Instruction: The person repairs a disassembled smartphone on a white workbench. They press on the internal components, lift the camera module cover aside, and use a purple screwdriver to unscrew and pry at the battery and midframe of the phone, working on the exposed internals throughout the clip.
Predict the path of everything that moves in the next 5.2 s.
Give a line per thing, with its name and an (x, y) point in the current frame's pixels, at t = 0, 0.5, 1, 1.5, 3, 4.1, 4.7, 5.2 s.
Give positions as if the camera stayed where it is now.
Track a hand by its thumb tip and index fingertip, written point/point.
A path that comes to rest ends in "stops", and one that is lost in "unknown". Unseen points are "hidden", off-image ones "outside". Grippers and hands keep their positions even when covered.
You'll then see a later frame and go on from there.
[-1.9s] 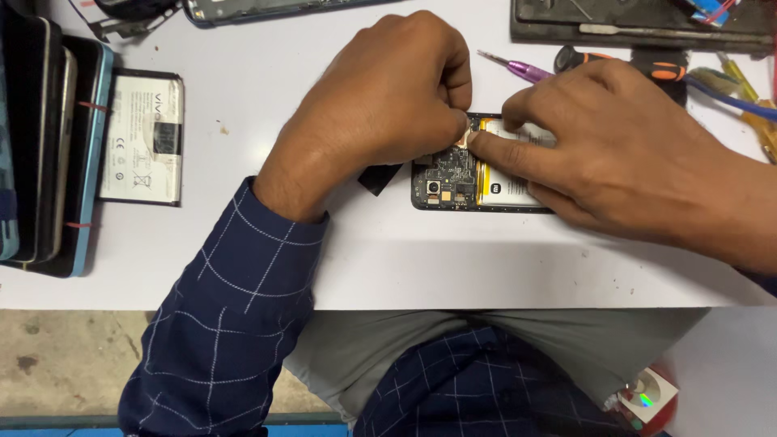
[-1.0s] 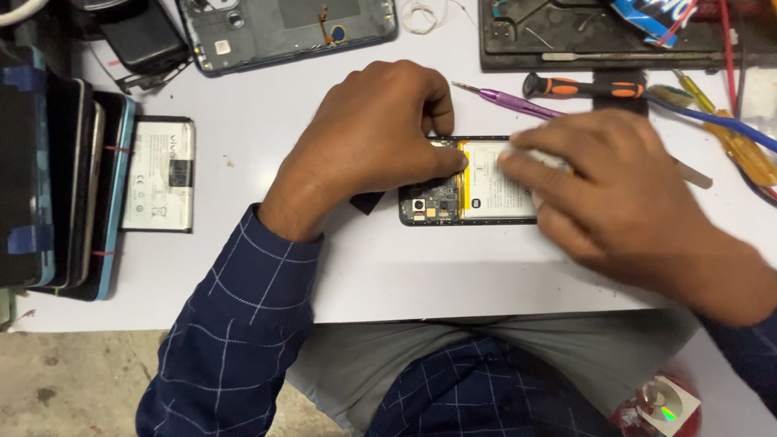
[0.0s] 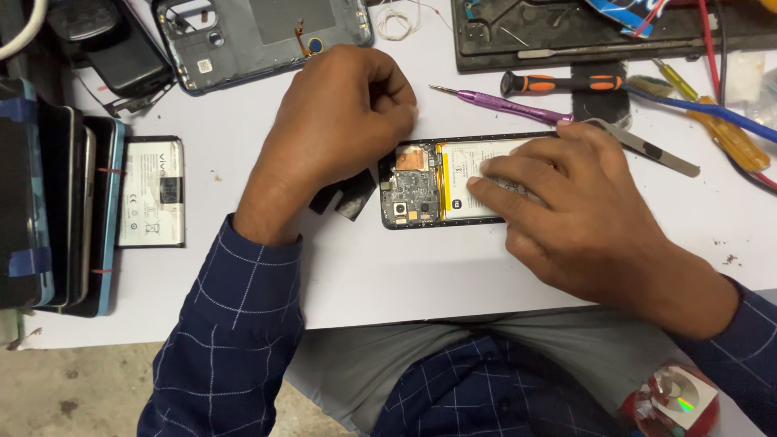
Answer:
left hand: (401, 111)/(400, 110) (419, 137)/(414, 139) (419, 132)/(415, 129) (417, 135)/(414, 131) (417, 138)/(414, 135) (419, 140)/(414, 139) (419, 139)/(414, 138) (421, 128)/(409, 127)
right hand: (515, 222)/(479, 187) (519, 215)/(490, 186) (503, 190)/(481, 159) (452, 134)/(462, 109) (451, 136)/(466, 117) (450, 137)/(463, 111) (484, 136)/(501, 109) (538, 183)/(521, 163)

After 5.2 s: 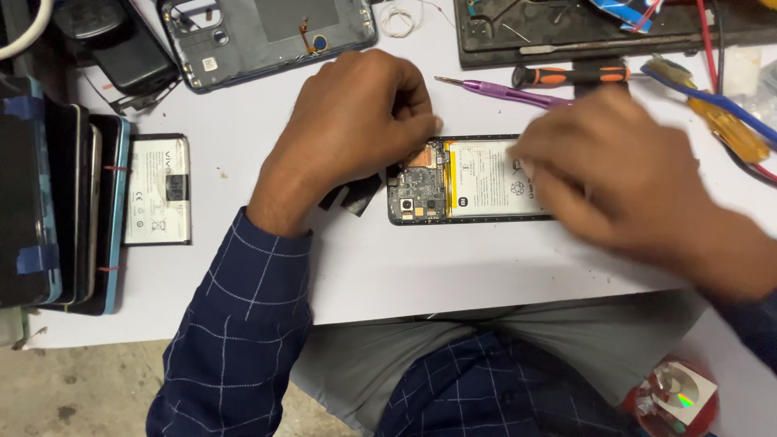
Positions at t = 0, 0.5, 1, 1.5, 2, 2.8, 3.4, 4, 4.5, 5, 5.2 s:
opened smartphone with white battery: (486, 178) (485, 167) (491, 151) stops
blue fingerprint sensor with orange flex cable: (314, 42) (314, 42) (314, 42) (308, 33) (312, 29) (318, 22) (431, 59) (505, 109) (506, 103) (516, 106) (521, 115)
left hand: (425, 125)/(412, 124) (387, 3)/(376, 27) outside (307, 40)/(294, 53) (299, 36)/(296, 45) (303, 43)/(302, 47) (422, 49)/(432, 22) (486, 102)/(488, 96) (492, 105)/(488, 105) (498, 116)/(497, 111) (498, 119)/(497, 118)
right hand: (541, 177)/(524, 158) (516, 226)/(503, 202) (542, 204)/(541, 181) (553, 193)/(551, 177) (552, 190)/(550, 177) (554, 187)/(552, 176) (568, 172)/(572, 145) (498, 153)/(503, 135) (519, 125)/(528, 108) (532, 116)/(530, 112) (538, 120)/(534, 123)

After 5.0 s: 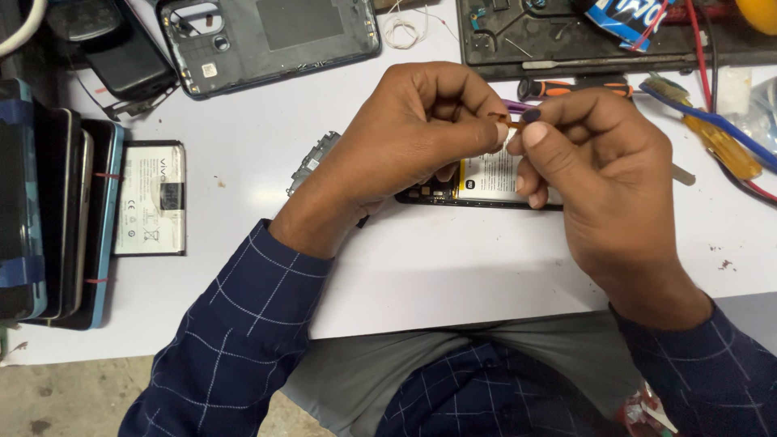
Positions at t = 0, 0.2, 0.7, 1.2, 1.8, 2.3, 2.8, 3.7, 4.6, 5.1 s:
blue fingerprint sensor with orange flex cable: (520, 120) (524, 129) (518, 104) (451, 167) (449, 163) stops
left hand: (503, 129)/(500, 124) (502, 133)/(501, 131) (499, 115)/(490, 124) (413, 141)/(398, 87) (421, 174)/(408, 107) (426, 183)/(413, 107) (442, 187)/(415, 108) (451, 192)/(418, 103) (434, 187)/(417, 101) (423, 170)/(417, 97)
right hand: (536, 131)/(533, 126) (541, 134)/(537, 137) (523, 104)/(517, 108) (463, 168)/(471, 182) (461, 166)/(462, 171) (461, 168)/(462, 173) (469, 169)/(468, 173) (467, 170)/(469, 174) (463, 172)/(464, 159) (457, 180)/(463, 149)

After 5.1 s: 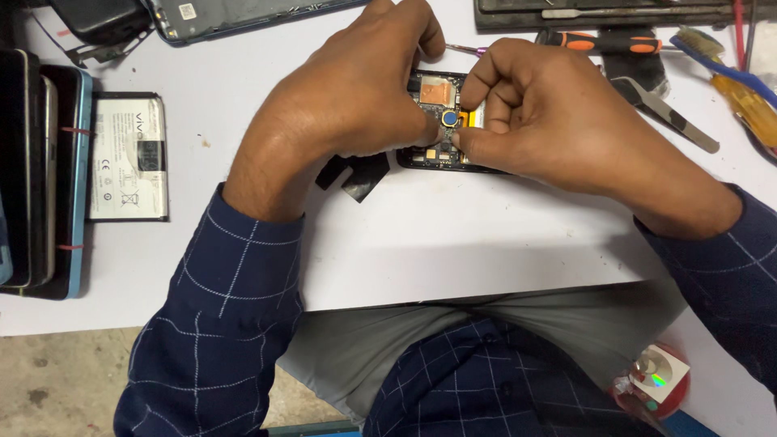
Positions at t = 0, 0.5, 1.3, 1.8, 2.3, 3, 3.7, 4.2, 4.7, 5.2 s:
blue fingerprint sensor with orange flex cable: (455, 120) (454, 121) (454, 122) (454, 122) (454, 122) (454, 122) (454, 122) (454, 122) (457, 121) (462, 137)
black camera module cover: (350, 168) (350, 168) (350, 168) (350, 168) (350, 168) (340, 139) outside outside (383, 8) (406, 69)
left hand: (427, 134)/(422, 52) (421, 131)/(419, 55) (425, 93)/(415, 39) outside unknown
right hand: (464, 145)/(472, 111) (468, 147)/(476, 113) (480, 130)/(470, 93) (488, 141)/(461, 112) (494, 123)/(484, 89) (501, 116)/(498, 85) (491, 125)/(483, 95) (480, 133)/(472, 94) (474, 146)/(469, 114) (485, 142)/(481, 124)

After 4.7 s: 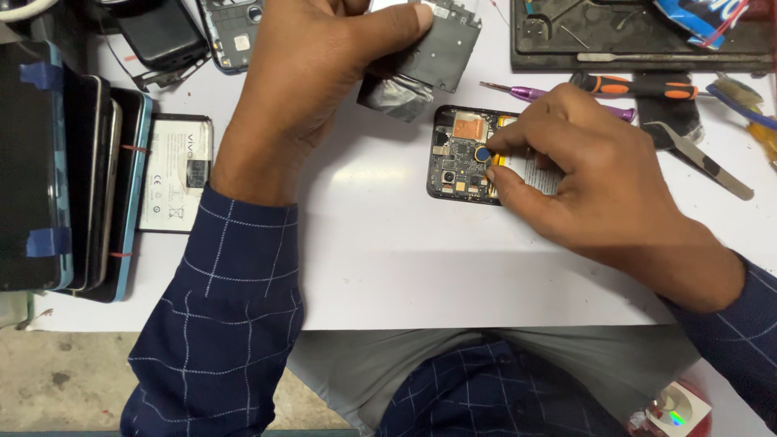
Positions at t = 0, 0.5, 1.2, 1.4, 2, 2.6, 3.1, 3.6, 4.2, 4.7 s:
blue fingerprint sensor with orange flex cable: (487, 155) (491, 171) (492, 172) (492, 171) (491, 170) (490, 170) (490, 170) (489, 170) (485, 159) (485, 159)
black camera module cover: (425, 51) (442, 104) (439, 115) (441, 128) (437, 88) (427, 74) (452, 79) (467, 117) (473, 138) (472, 147)
left hand: (422, 15)/(411, 17) (453, 91)/(444, 20) (444, 65)/(464, 25) (448, 73)/(462, 36) (416, 57)/(437, 10) (427, 28)/(426, 34) (439, 79)/(439, 32) (459, 96)/(466, 71) (468, 115)/(481, 90) (466, 121)/(475, 100)
right hand: (502, 179)/(499, 147) (513, 175)/(510, 158) (511, 176)/(507, 157) (511, 175)/(508, 156) (508, 175)/(506, 156) (510, 175)/(507, 156) (508, 176)/(506, 158) (508, 178)/(505, 160) (525, 163)/(515, 129) (485, 203)/(498, 92)

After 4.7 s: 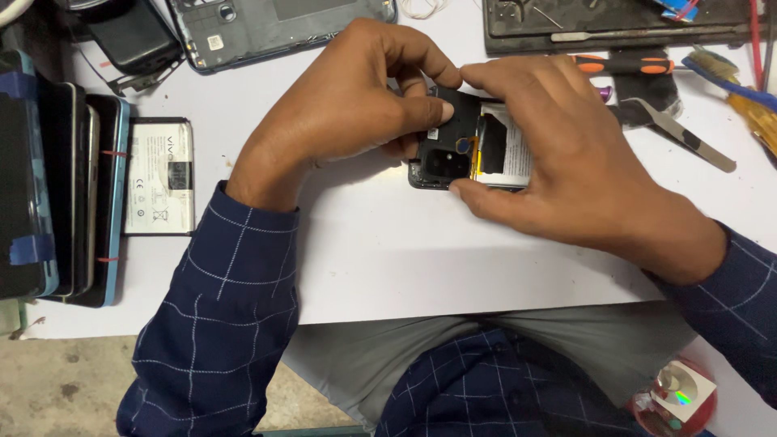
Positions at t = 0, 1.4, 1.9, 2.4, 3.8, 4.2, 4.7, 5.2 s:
left hand: (445, 109)/(452, 88) (410, 121)/(412, 92) (412, 121)/(412, 93) (411, 123)/(411, 103) (412, 132)/(412, 111) (430, 104)/(413, 108) (429, 98)/(414, 103) (439, 181)/(420, 99)
right hand: (468, 190)/(472, 76) (467, 194)/(460, 100) (457, 219)/(435, 184) (455, 222)/(434, 188) (512, 163)/(469, 132) (507, 164)/(464, 133) (522, 136)/(477, 113) (522, 151)/(478, 116)

